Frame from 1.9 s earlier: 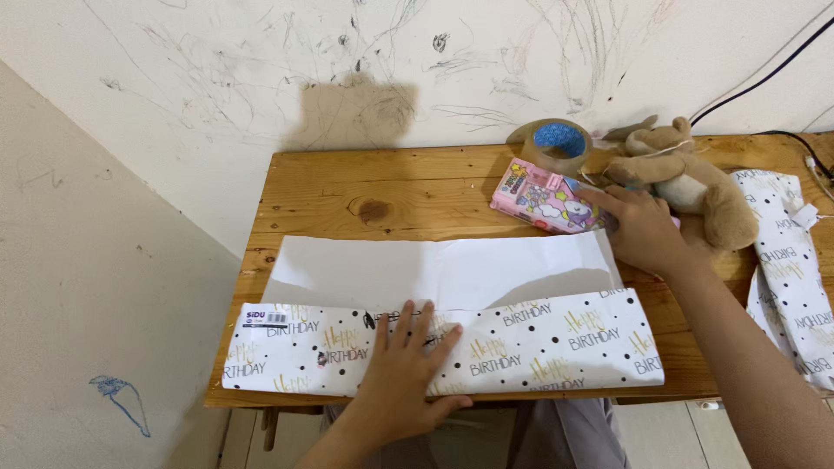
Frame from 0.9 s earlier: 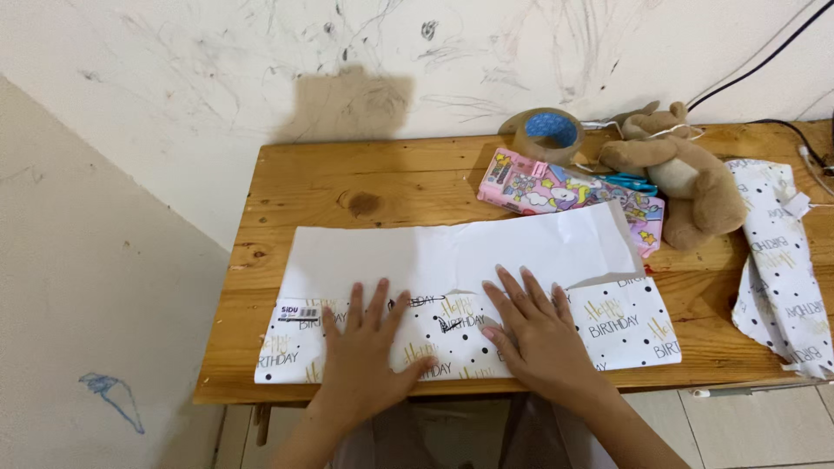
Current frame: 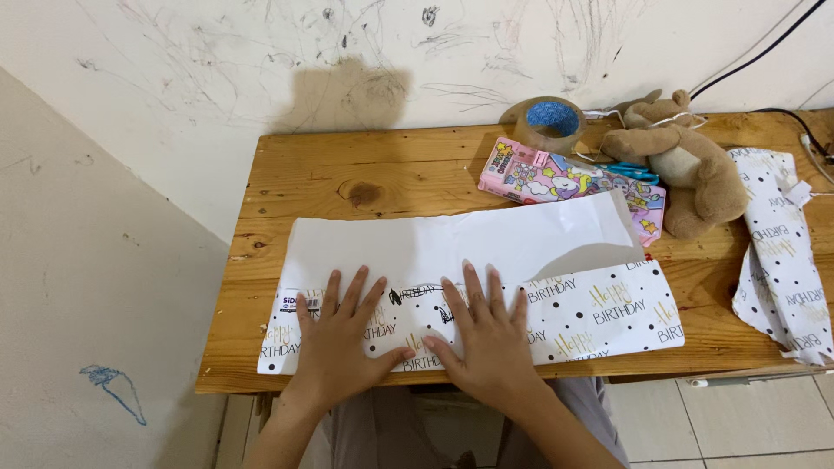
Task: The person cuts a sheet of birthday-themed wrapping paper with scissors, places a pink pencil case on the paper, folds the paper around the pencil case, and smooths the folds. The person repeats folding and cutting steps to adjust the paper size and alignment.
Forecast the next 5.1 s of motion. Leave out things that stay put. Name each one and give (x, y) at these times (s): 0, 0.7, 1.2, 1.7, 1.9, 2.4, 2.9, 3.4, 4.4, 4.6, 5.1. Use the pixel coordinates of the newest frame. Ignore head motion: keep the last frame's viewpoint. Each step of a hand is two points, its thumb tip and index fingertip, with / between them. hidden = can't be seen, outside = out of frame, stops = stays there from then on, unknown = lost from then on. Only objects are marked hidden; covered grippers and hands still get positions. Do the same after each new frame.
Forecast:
large sheet of birthday wrapping paper: (465, 290) (460, 293) (466, 286) (465, 285) (472, 286) (470, 292) (469, 301) (459, 307) (460, 309) (458, 313) (459, 317)
left hand: (412, 352)/(383, 277) (338, 328)/(307, 270) (436, 341)/(444, 289) (427, 335)/(396, 279) (450, 308)/(411, 282) (456, 310)/(425, 202) (377, 263)/(360, 232) (299, 258)/(289, 242) (265, 286)/(257, 291) (226, 263)/(234, 249) (394, 285)/(411, 251)
right hand: (429, 338)/(447, 277) (579, 315)/(593, 270) (528, 308)/(515, 264) (488, 285)/(507, 255) (447, 263)/(469, 198) (479, 255)/(482, 236) (485, 252)/(491, 245) (484, 254)/(487, 248) (489, 254)/(491, 251) (495, 268)/(492, 261) (510, 289)/(494, 266)

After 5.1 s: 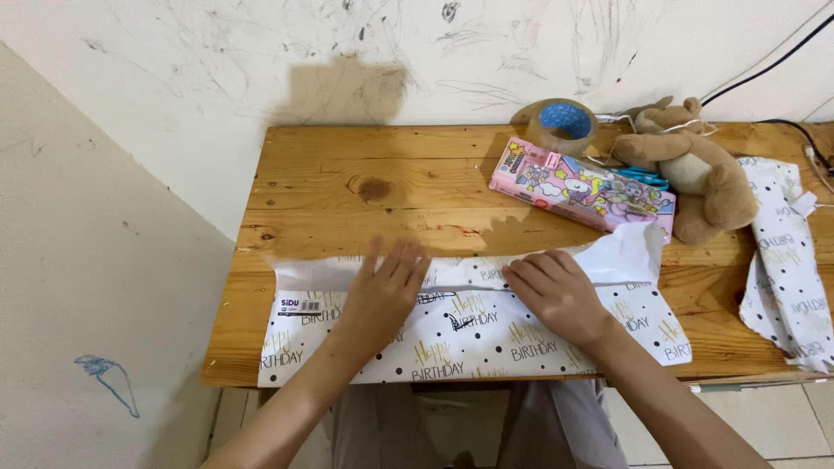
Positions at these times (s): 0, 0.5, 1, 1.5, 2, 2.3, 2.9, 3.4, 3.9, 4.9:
left hand: (407, 284)/(426, 250) (396, 313)/(427, 282) (389, 320)/(425, 287) (483, 314)/(459, 274) (478, 313)/(456, 267) (473, 319)/(443, 280) (416, 310)/(383, 305) (411, 300)/(376, 267) (377, 304)/(320, 270) (403, 293)/(332, 257)
right hand: (524, 292)/(509, 269) (563, 306)/(540, 274) (629, 287)/(611, 257) (650, 299)/(607, 255) (489, 310)/(472, 267) (484, 313)/(469, 285) (469, 301)/(467, 288) (439, 303)/(429, 273) (442, 306)/(429, 272) (427, 298)/(417, 264)

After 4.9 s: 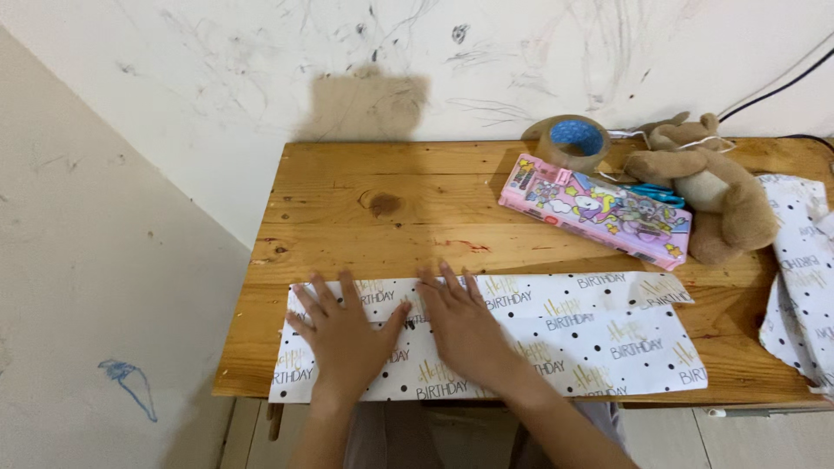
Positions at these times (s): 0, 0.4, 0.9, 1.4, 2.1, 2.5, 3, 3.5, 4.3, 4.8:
left hand: (408, 307)/(339, 270) (385, 301)/(326, 264) (389, 285)/(353, 241) (485, 321)/(474, 278) (350, 305)/(278, 274) (304, 352)/(281, 345) (275, 343)/(274, 344) (291, 323)/(285, 322) (285, 323)/(280, 325) (278, 330)/(266, 331)
right hand: (431, 313)/(422, 278) (464, 309)/(483, 265) (524, 308)/(551, 268) (566, 305)/(594, 263) (554, 321)/(539, 274) (492, 325)/(478, 293) (495, 325)/(496, 309) (546, 344)/(577, 342) (620, 347)/(645, 357) (630, 339)/(647, 337)

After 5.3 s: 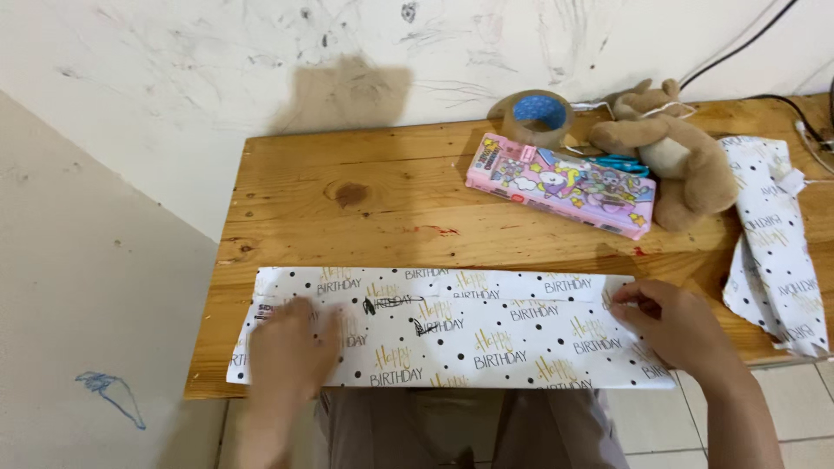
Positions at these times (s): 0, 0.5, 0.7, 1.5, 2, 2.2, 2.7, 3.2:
large sheet of birthday wrapping paper: (452, 327) (446, 332) (444, 332) (447, 332) (442, 331) (427, 318) (405, 312) (410, 310)
left hand: (335, 318)/(310, 325) (419, 329)/(408, 313) (440, 346)/(426, 297) (364, 315)/(334, 264) (347, 308)/(306, 270) (338, 307)/(293, 270) (453, 305)/(418, 256) (457, 307)/(421, 256)
right hand: (614, 312)/(619, 299) (621, 318)/(629, 309) (603, 322)/(609, 291) (497, 325)/(512, 277) (597, 304)/(629, 276) (600, 289)/(629, 261) (569, 265)/(581, 236) (490, 285)/(497, 245)

